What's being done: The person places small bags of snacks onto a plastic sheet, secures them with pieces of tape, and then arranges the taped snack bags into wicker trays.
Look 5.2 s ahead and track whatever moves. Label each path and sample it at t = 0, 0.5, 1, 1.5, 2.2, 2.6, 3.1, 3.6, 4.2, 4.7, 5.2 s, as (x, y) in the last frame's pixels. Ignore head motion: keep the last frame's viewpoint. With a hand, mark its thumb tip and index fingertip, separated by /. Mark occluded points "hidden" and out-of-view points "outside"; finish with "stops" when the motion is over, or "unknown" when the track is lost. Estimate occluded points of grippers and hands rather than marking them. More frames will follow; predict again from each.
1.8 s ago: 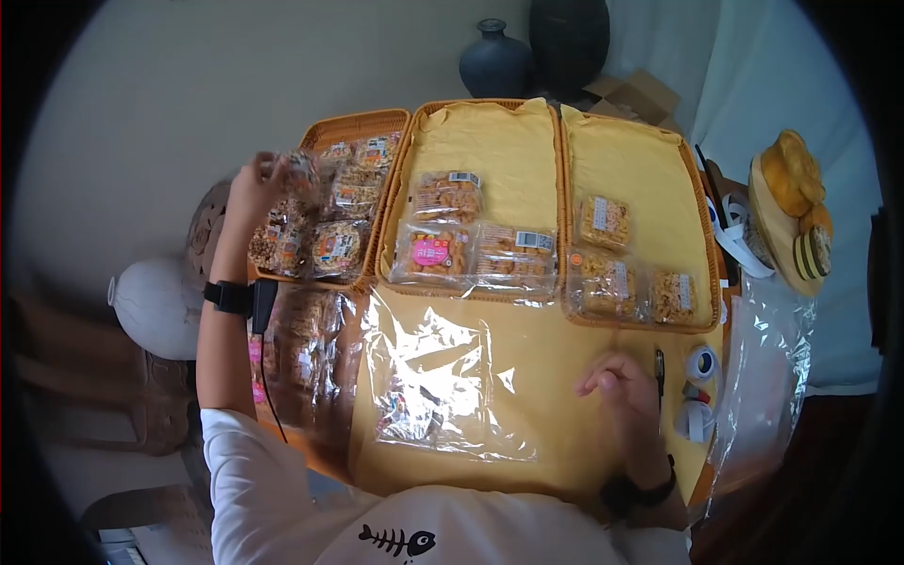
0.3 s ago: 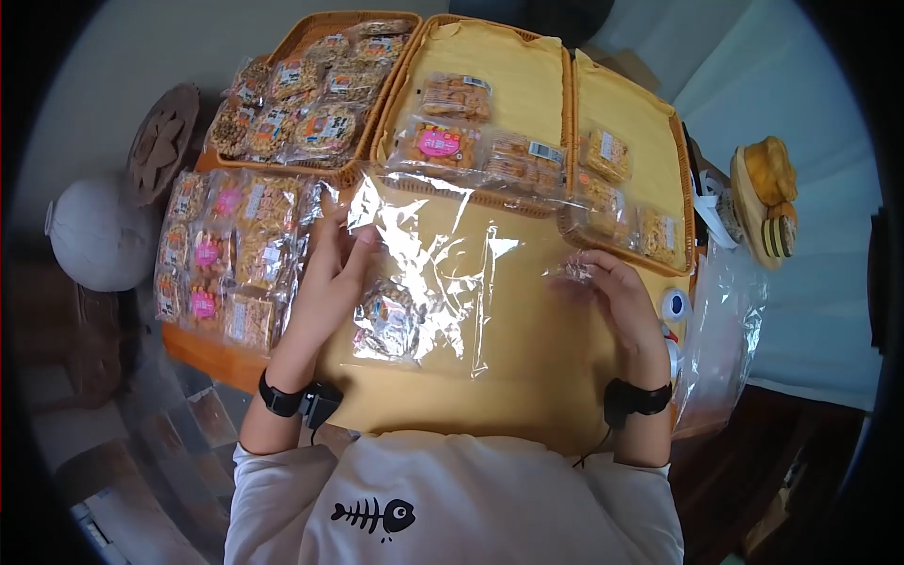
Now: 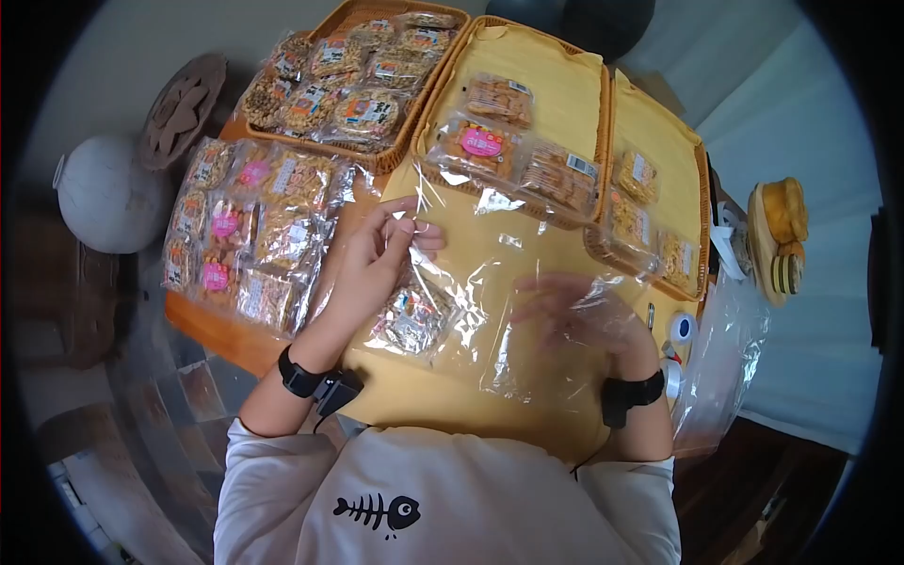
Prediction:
round grain snack packet: (410, 318) (459, 326) (759, 289) (414, 191) (344, 56) (357, 39) (362, 26) stops
large clear plastic bag: (487, 290) (492, 293) (504, 301) (490, 295) (490, 295) (490, 295) (490, 295) (490, 295) (490, 295) (530, 301) (712, 368)
left hand: (407, 222)/(416, 204) (411, 227)/(416, 202) (441, 251)/(408, 176) (412, 172)/(408, 131) (350, 39)/(335, 50) (353, 15)/(338, 24) (355, 42)/(348, 19) (461, 25)/(421, 5) (455, 79)/(408, 82) (436, 243)/(433, 237) (459, 274)/(463, 249)
right hand: (561, 286)/(526, 282) (501, 323)/(507, 312) (778, 326)/(769, 329) (630, 313)/(625, 299) (643, 308)/(644, 301) (640, 309)/(643, 299) (638, 307)/(642, 297) (640, 306)/(641, 299) (649, 306)/(652, 302) (634, 322)/(644, 314) (738, 407)/(732, 399)

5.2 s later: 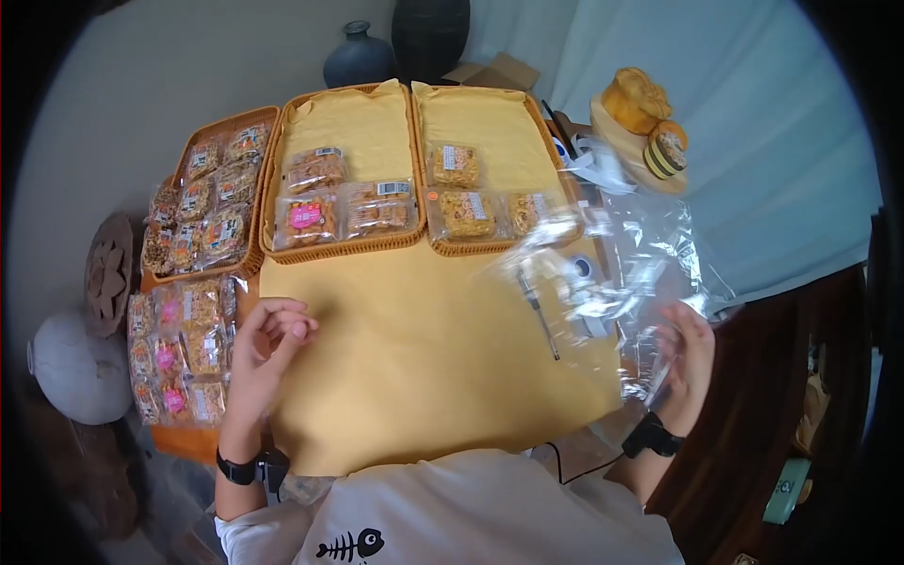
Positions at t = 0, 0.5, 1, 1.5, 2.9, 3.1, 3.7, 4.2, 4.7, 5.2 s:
large clear plastic bag: (614, 290) (658, 275) (653, 269) (627, 266) stops
large clear plastic bag: (184, 350) (184, 350) (184, 350) (175, 354) (195, 352) (245, 351) (365, 331) stops
pair of yellow snack packets: hidden hidden hidden hidden (236, 320) (294, 319) (424, 306) stops
pair of pink-label snack packets: (167, 335) (167, 335) (167, 335) (167, 335) (187, 331) (233, 330) (355, 299) (353, 311) stops
pink-label snack packet: (174, 400) (174, 400) (174, 400) (174, 400) (194, 400) (247, 406) (372, 394) stops
pair of round grain snack packets: (140, 336) (140, 336) (140, 336) (140, 336) (156, 334) (189, 331) (292, 317) stops
round grain snack packet: (147, 401) (147, 401) (147, 401) (147, 401) (161, 401) (198, 404) (296, 392) stops
left hand: (304, 326)/(302, 306) (311, 327)/(313, 318) (295, 320)/(298, 313) (225, 345)/(195, 311) (260, 349)/(253, 347) (327, 337)/(315, 337) (399, 312)/(398, 295) (356, 305)/(348, 265) (433, 339)/(430, 316) (435, 336)/(432, 325)
right hand: (680, 307)/(673, 303) (709, 325)/(701, 324) (646, 219)/(675, 202) (658, 221)/(682, 211) (597, 242)/(604, 199) (556, 266)/(561, 219) (495, 313)/(488, 298) (468, 319)/(467, 308) (457, 334)/(459, 331) (456, 335)/(453, 336)

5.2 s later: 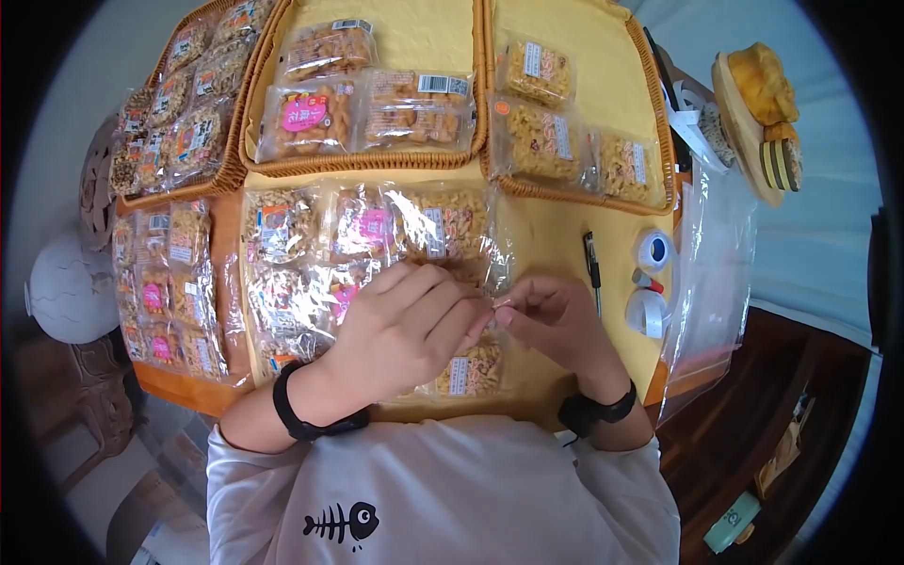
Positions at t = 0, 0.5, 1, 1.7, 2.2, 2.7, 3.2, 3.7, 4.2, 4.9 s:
small piece of white tape: (492, 301) (487, 307) (478, 302) (497, 342) (717, 216) (675, 180) hidden hidden hidden hidden
pair of yellow snack packets: (452, 251) (452, 251) (452, 251) (452, 251) (452, 251) (452, 251) (452, 251) (452, 251) (463, 273) (573, 277)
left hand: (471, 316)/(472, 307) (464, 310)/(458, 305) (460, 305)/(448, 299) (488, 341)/(486, 328) (487, 327)/(488, 323) (485, 323)/(487, 321) (431, 253)/(445, 236) (437, 258)/(446, 234) stops
right hand: (498, 317)/(493, 313) (495, 322)/(494, 319) (499, 318)/(500, 317) (504, 347)/(503, 333) (730, 220)/(727, 213) (676, 194)/(675, 194) (723, 206)/(718, 204) (513, 274)/(502, 241) (471, 261)/(496, 266) (596, 251)/(593, 244)

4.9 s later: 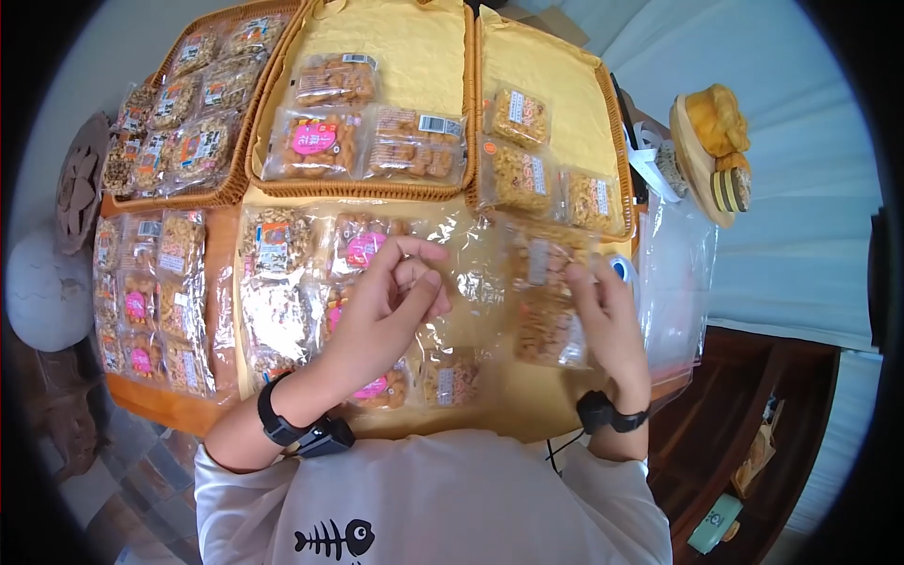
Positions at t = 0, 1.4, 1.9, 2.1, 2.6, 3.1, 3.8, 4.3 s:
pair of yellow snack packets: (548, 294) (578, 132) (578, 141) stops
yellow snack packet: (451, 381) (451, 381) (451, 381) (451, 381) (456, 379) (532, 337) (625, 158) (624, 154)
right hand: (568, 271)/(564, 266) (591, 104)/(595, 116) (636, 106)/(622, 104) (563, 314)/(535, 304) (472, 398)/(478, 349) (535, 351)/(547, 325) (629, 144)/(642, 145) (609, 226)/(608, 212)

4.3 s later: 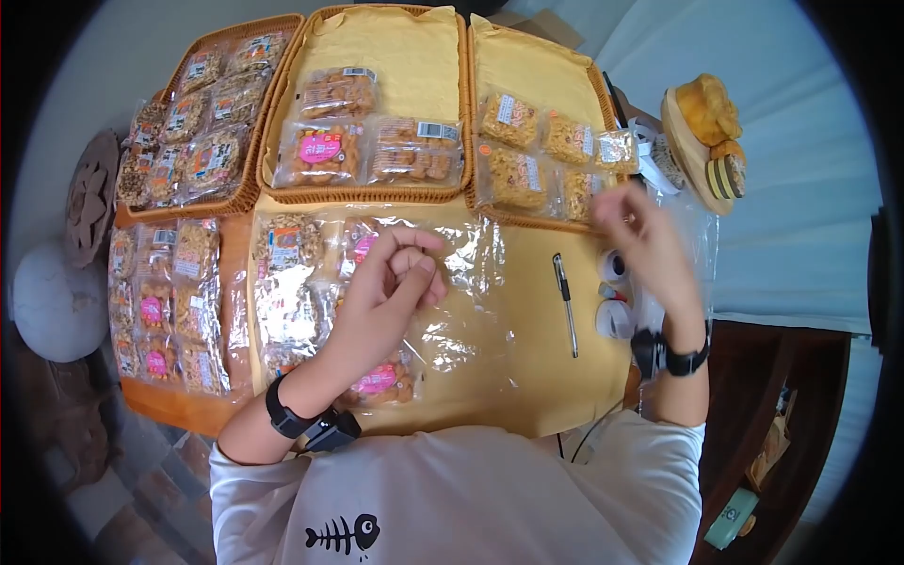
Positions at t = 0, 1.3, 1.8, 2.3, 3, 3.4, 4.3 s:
pair of pink-label snack packets: (360, 275) (360, 286) (563, 296) (461, 358) (442, 319) (373, 153) (419, 88)
left hand: (428, 264)/(437, 245) (310, 233)/(316, 221) (310, 234)/(318, 220) (434, 317)/(438, 271) (447, 321)/(444, 271) (379, 146)/(350, 111) (407, 79)/(397, 52)
right hand: (603, 217)/(602, 205) (371, 301)/(406, 317) (582, 312)/(593, 319) (498, 380)/(493, 359) (485, 280)/(478, 263) (507, 284)/(502, 269) (519, 280)/(509, 271)

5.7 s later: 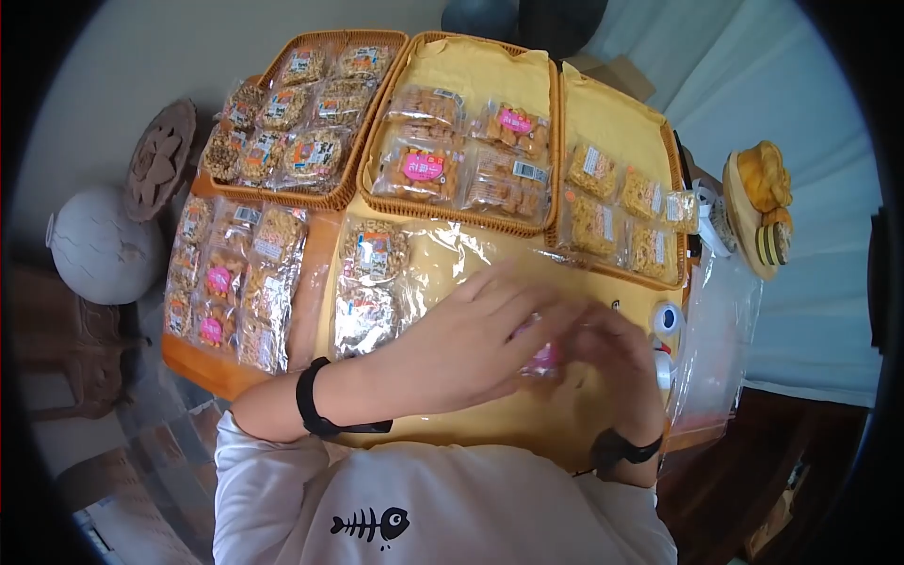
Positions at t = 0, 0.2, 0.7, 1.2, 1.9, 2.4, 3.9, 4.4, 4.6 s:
large clear plastic bag: (452, 318) (452, 318) (452, 318) (452, 318) (442, 320) (458, 327) (440, 323) (467, 319) (482, 315)
pink-label snack packet: (538, 353) (486, 245) (449, 71) stops
pair of round grain snack packets: (370, 285) (370, 285) (370, 285) (370, 285) (370, 285) (404, 293) (427, 319) (498, 319) (634, 305)
left hand: (527, 374)/(563, 303) (478, 264)/(495, 188) (453, 83)/(464, 39) (454, 93)/(438, 92) (358, 241)/(338, 225) (370, 249)/(363, 251) (377, 248)/(385, 250) (369, 244)/(374, 251) (374, 243)/(377, 247)
right hand: (582, 333)/(574, 335) (570, 316)/(558, 317) (572, 319)/(566, 314) (571, 319)/(567, 315) (535, 333)/(549, 329) (603, 300)/(571, 301) (425, 343)/(441, 295) (501, 324)/(500, 288) (649, 328)/(659, 297)

